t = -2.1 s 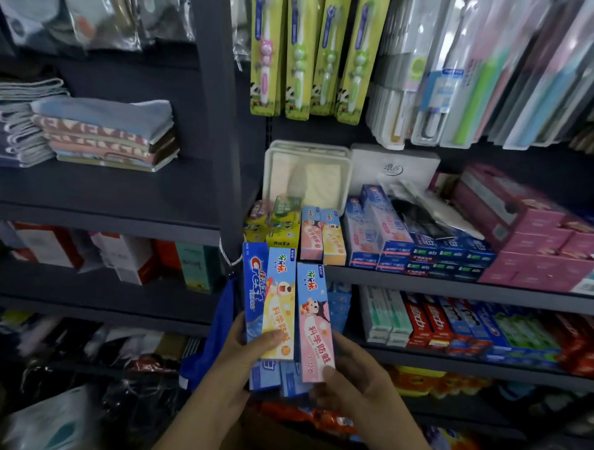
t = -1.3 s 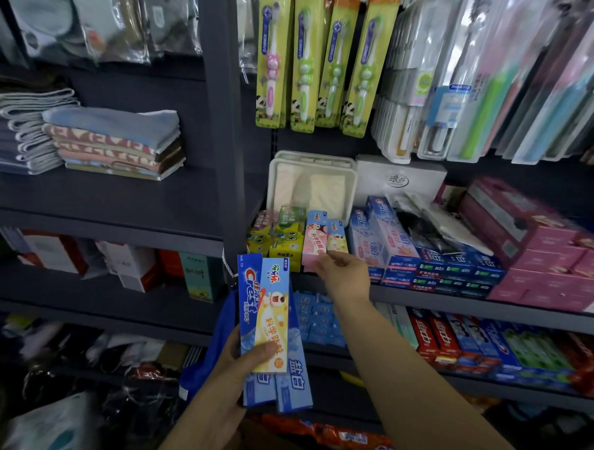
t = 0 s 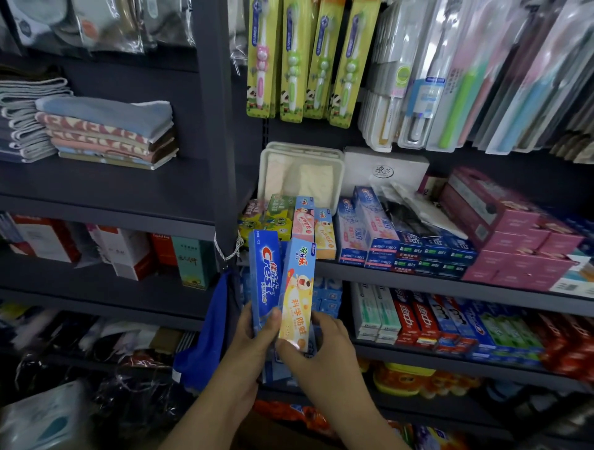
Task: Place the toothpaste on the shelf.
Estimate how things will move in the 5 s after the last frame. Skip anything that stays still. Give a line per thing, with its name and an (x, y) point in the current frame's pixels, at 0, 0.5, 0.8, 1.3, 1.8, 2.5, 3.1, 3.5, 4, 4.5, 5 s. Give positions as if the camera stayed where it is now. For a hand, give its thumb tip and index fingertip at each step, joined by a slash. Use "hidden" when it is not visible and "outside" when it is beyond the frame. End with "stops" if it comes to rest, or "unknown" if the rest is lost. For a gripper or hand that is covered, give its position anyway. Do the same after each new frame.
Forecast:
yellow and blue children's toothpaste box: (297, 295) (306, 294) (305, 303) (326, 243) (325, 224) stops
blue Crest toothpaste box: (266, 297) (262, 307) (259, 307) (245, 297) (240, 298) (264, 298) (298, 311) (339, 321) (431, 355) (483, 375) (431, 397)
blue Crest toothpaste box: (288, 329) (286, 311) (286, 313) (277, 303) (272, 303) (294, 304) (379, 300) (437, 305) outside outside (549, 411)
left hand: (279, 309)/(275, 293) (288, 321)/(262, 299) (286, 320)/(261, 296) (271, 312)/(253, 288) (265, 313)/(249, 290) (286, 316)/(275, 295) (314, 324)/(310, 311) (356, 335)/(348, 323) (455, 373)/(434, 351) (507, 392)/(486, 380) (441, 401)/(438, 406)
right hand: (278, 335)/(302, 304) (290, 341)/(309, 301) (303, 332)/(315, 301) (337, 273)/(338, 269) (333, 238)/(328, 242) (293, 353)/(294, 346) (383, 346)/(378, 339) (443, 361)/(432, 349) outside/(588, 418) outside (564, 449)/outside

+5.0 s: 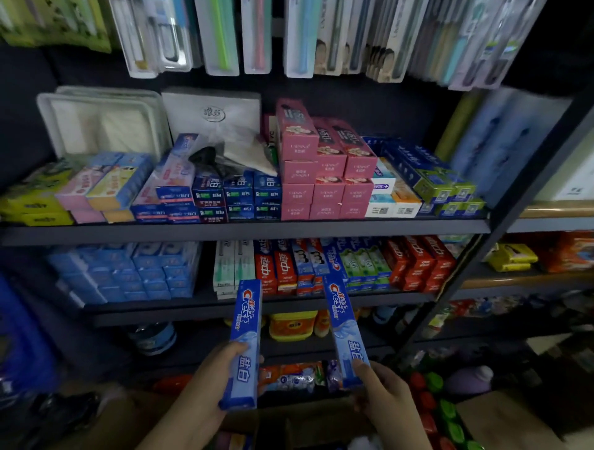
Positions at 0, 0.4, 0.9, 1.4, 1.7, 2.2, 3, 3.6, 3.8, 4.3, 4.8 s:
blue Crest toothpaste box: (243, 343) (251, 345) (249, 329) (235, 359) (232, 359) (211, 349) (260, 392) (292, 393) (297, 379) (314, 337) (284, 337)
blue Crest toothpaste box: (345, 329) (342, 329) (313, 332) (265, 344) (264, 350) (296, 344) (300, 395) (332, 386) (339, 372) (362, 315) (351, 265)
left hand: (249, 345)/(255, 350) (256, 360)/(260, 353) (258, 352)/(257, 334) (258, 364)/(257, 344) (261, 359)/(256, 341) (239, 348)/(233, 333) (289, 421)/(277, 388) (328, 412)/(310, 384) (335, 397)/(309, 362) (335, 342)/(321, 324) (303, 336)/(293, 325)
right hand: (351, 361)/(346, 370) (344, 358)/(341, 364) (347, 359)/(343, 359) (286, 385)/(285, 375) (281, 395)/(282, 376) (336, 354)/(334, 353) (327, 330)/(338, 353) (336, 337)/(332, 356) (327, 382)/(325, 381) (351, 340)/(344, 337) (353, 276)/(355, 286)

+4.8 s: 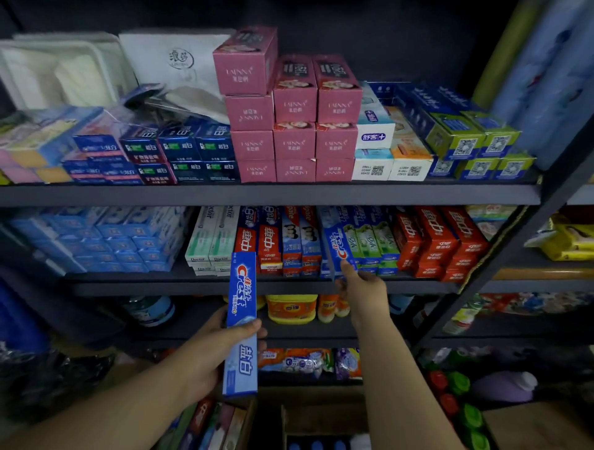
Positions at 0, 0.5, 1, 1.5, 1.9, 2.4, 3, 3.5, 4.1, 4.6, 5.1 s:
blue Crest toothpaste box: (241, 324) (233, 324) (257, 310) (268, 305) (298, 349) (300, 298) (340, 233) (345, 224) (346, 221) (336, 225) (330, 220)
blue Crest toothpaste box: (337, 242) (331, 233) (321, 235) stops
left hand: (264, 325)/(258, 310) (253, 321)/(252, 310) (257, 295)/(264, 296) (271, 325)/(271, 315) (285, 358)/(292, 356) (303, 310)/(301, 302) (229, 327)/(237, 321) (213, 336)/(222, 330) (219, 340)/(226, 337) (207, 349)/(215, 345) (209, 352)/(215, 348)
right hand: (344, 256)/(347, 268) (338, 255)/(342, 255) (257, 332)/(265, 343) (309, 305)/(308, 301) (304, 281)/(306, 279) (298, 344)/(299, 339) (341, 232)/(357, 241) (328, 236)/(355, 230) (332, 228)/(347, 219) (323, 238)/(351, 217) (319, 240)/(353, 219)

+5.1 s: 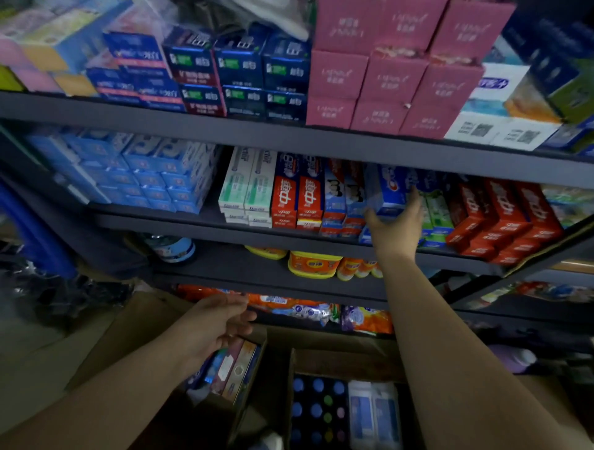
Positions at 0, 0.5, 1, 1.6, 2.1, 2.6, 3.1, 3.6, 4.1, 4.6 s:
red and blue Zhonghua toothpaste box: (200, 373) (200, 373) (200, 373) (200, 373) (203, 353) (178, 355) (171, 360) (172, 366) stops
left hand: (245, 307)/(250, 303) (152, 369)/(156, 367) (125, 398)/(128, 393) (190, 373)/(183, 366) (205, 373)/(198, 362) (183, 368)/(182, 361) (177, 360)/(177, 356) (177, 368)/(176, 365) (176, 369)/(173, 367) (175, 369)/(170, 368)
right hand: (371, 204)/(413, 185) (241, 375)/(250, 352) (180, 407)/(184, 406) (207, 369)/(210, 365) (219, 363)/(214, 358) (199, 368)/(203, 362) (195, 367)/(209, 352) (189, 364)/(210, 362) (185, 373)/(202, 372) (177, 379)/(200, 373)

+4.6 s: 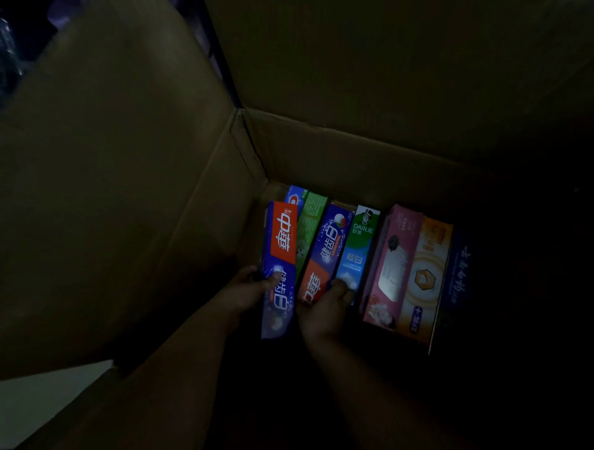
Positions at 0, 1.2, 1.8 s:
red and blue Zhonghua toothpaste box: (279, 269) (285, 266) (289, 280)
red and blue Zhonghua toothpaste box: (324, 257) (316, 249) (322, 245)
left hand: (283, 274)/(271, 272) (316, 267)/(297, 245) (300, 268)/(293, 257)
right hand: (286, 295)/(327, 282) (282, 308)/(317, 255) (316, 288)/(327, 243)

